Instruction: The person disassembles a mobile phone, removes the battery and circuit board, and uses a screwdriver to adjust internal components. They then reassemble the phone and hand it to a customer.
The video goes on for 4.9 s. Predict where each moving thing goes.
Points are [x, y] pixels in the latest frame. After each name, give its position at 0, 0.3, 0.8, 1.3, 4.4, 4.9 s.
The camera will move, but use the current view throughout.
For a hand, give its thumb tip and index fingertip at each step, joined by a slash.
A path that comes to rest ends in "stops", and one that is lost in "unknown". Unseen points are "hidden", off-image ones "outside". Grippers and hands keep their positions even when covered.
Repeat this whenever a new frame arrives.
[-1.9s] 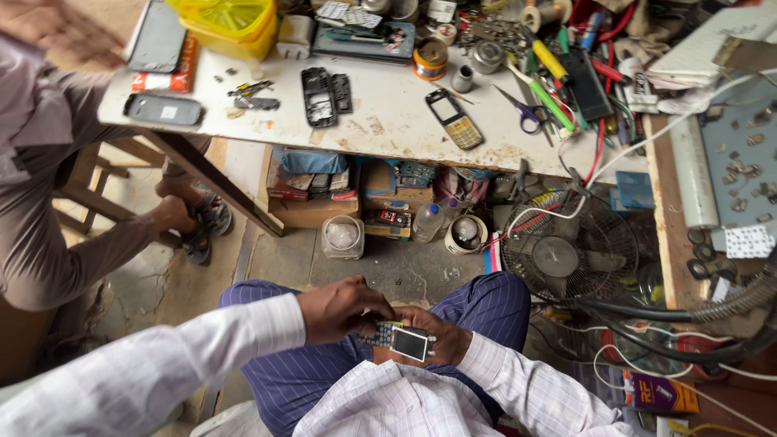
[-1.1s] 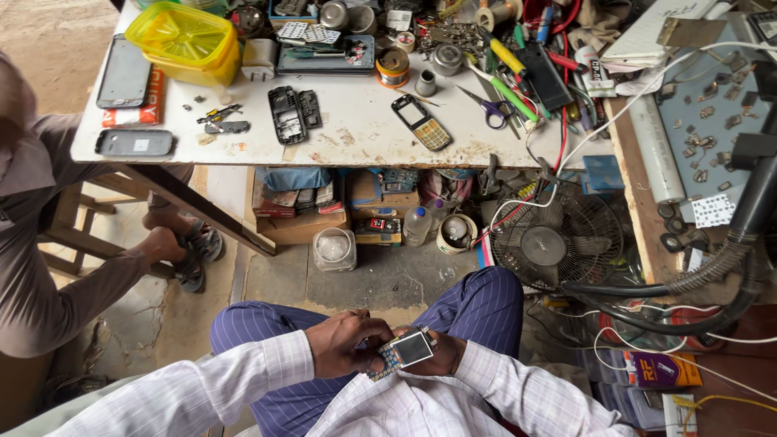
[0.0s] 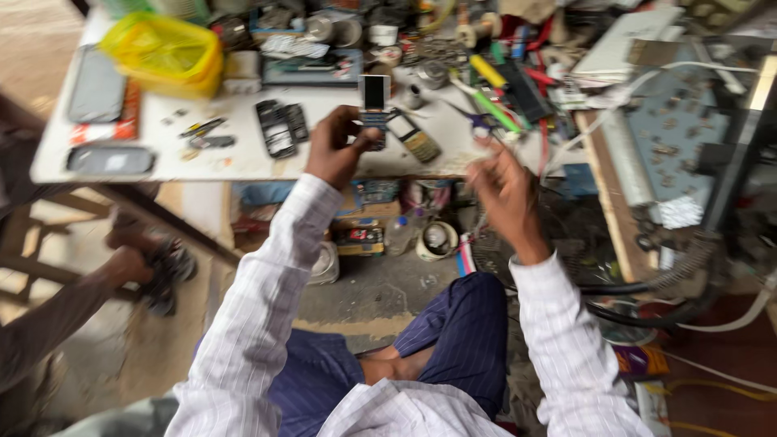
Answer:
phone circuit board with screen: [374, 109] [367, 107] [368, 105] [366, 104] [389, 82] [383, 82]
green-handled screwdriver: [492, 108] [491, 110] [449, 115] stops
left hand: [377, 133]/[368, 120] [372, 127]/[364, 115] [373, 125]/[365, 115] [371, 124]/[363, 114] [397, 100]/[383, 89] [390, 100]/[377, 89]
right hand: [475, 172]/[476, 145] [506, 143]/[512, 120] [521, 150]/[504, 133] [524, 134]/[508, 114] unknown

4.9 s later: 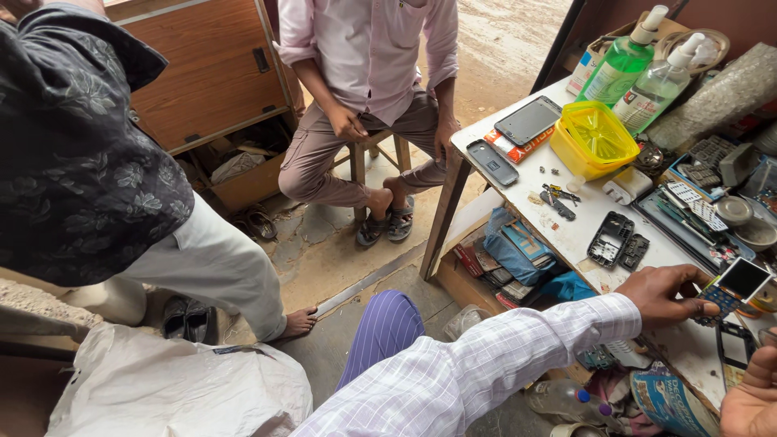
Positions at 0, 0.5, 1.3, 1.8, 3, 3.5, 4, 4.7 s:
phone circuit board with screen: [732, 290] [707, 289] [692, 288] stops
metal tweezers: hidden [770, 374] [736, 367] [729, 359] stops
left hand: [723, 310]/[715, 288] [689, 311]/[685, 282] [681, 307]/[675, 291] stops

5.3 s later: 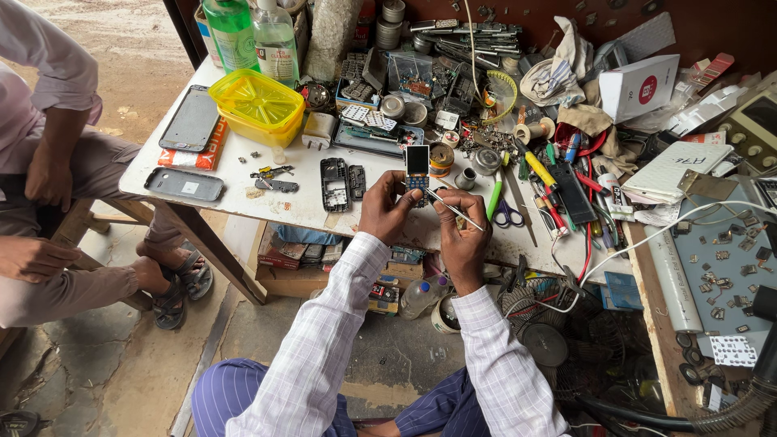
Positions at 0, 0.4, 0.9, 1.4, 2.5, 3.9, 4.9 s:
metal tweezers: [455, 209] [456, 209] [455, 209] [455, 208] [563, 191] [550, 209] hidden
right hand: [437, 205]/[445, 203] [436, 204]/[445, 202] [437, 204]/[445, 202] [436, 204]/[445, 202] [551, 196]/[560, 182] [513, 215]/[525, 202] [441, 200]/[453, 184]

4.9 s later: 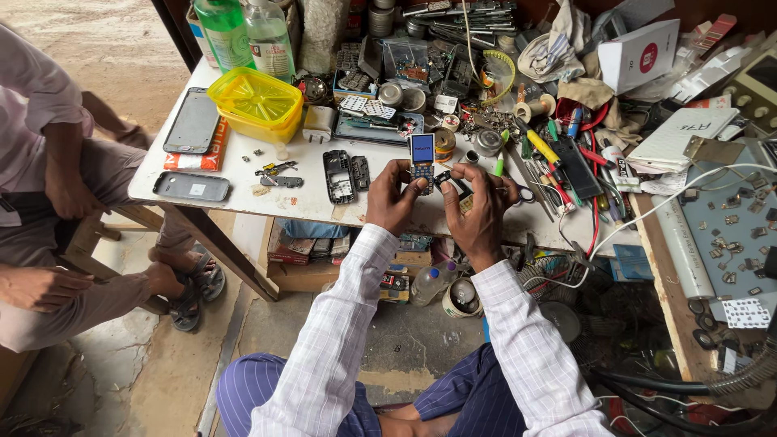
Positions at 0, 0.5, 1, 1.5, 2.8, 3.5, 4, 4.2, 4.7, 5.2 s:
phone circuit board with screen: [422, 161] [425, 166] [426, 167] [426, 167] [427, 167] [427, 166] [425, 164] [430, 164] [439, 159] [435, 160]
left hand: [426, 180]/[415, 170] [426, 183]/[415, 171] [428, 185]/[415, 173] [427, 185]/[415, 173] [429, 185]/[416, 173] [429, 184]/[417, 174] [427, 184]/[419, 168] [429, 185]/[422, 165] [437, 180]/[430, 145] [438, 175]/[432, 148]
right hand: [445, 185]/[456, 168] [442, 188]/[449, 163] [438, 190]/[443, 175] [438, 191]/[440, 178] [440, 190]/[441, 178] [440, 190]/[441, 177] [439, 189]/[441, 174] [445, 183]/[446, 169] [453, 167]/[449, 162] [460, 167]/[459, 174]

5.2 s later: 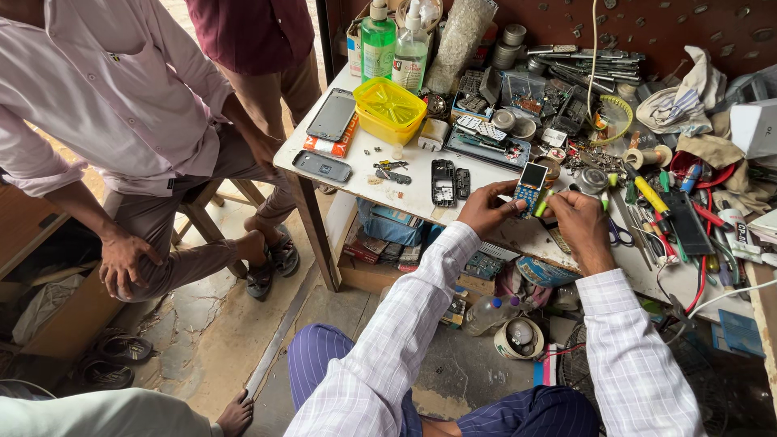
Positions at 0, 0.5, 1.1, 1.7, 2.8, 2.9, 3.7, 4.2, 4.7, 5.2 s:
phone circuit board with screen: [529, 188] [513, 195] [508, 202] [515, 200] stops
green phone battery: [543, 204] [594, 228] [578, 219] stops
left hand: [530, 203]/[527, 177] [517, 206]/[509, 191] [500, 188]/[497, 175] [436, 150]/[427, 119] [526, 405]/[521, 409] [517, 408]/[507, 406] unknown
right hand: [552, 201]/[548, 208] [605, 224]/[609, 223] [594, 210]/[598, 204] [574, 213]/[572, 214] [572, 217]/[574, 213] [571, 217]/[575, 212] [570, 215]/[573, 212] [569, 216]/[571, 216] [567, 225]/[569, 221] [567, 223]/[569, 222]

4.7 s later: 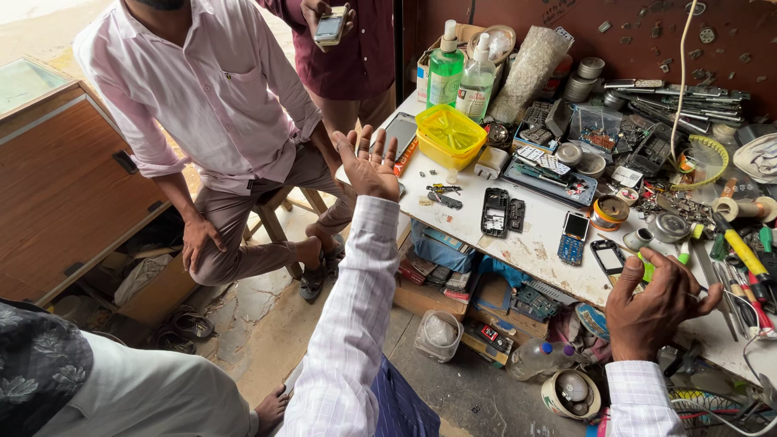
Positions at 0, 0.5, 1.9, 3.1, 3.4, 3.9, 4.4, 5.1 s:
intact gold keypad phone: [330, 25] [330, 25] [567, 303] [602, 228] [598, 226] [591, 226] [574, 221] [572, 218]
left hand: [335, 135]/[354, 131] [302, 81]/[304, 100] [515, 250]/[538, 203] [569, 230]/[572, 197] [567, 228]/[571, 195] [575, 247]/[572, 195] stops
right hand: [636, 273]/[639, 269] [635, 272]/[638, 271] [547, 322]/[538, 280] [582, 282]/[603, 246] [579, 280]/[606, 241] [563, 283]/[599, 239] [571, 276]/[592, 241] [577, 270]/[594, 243]

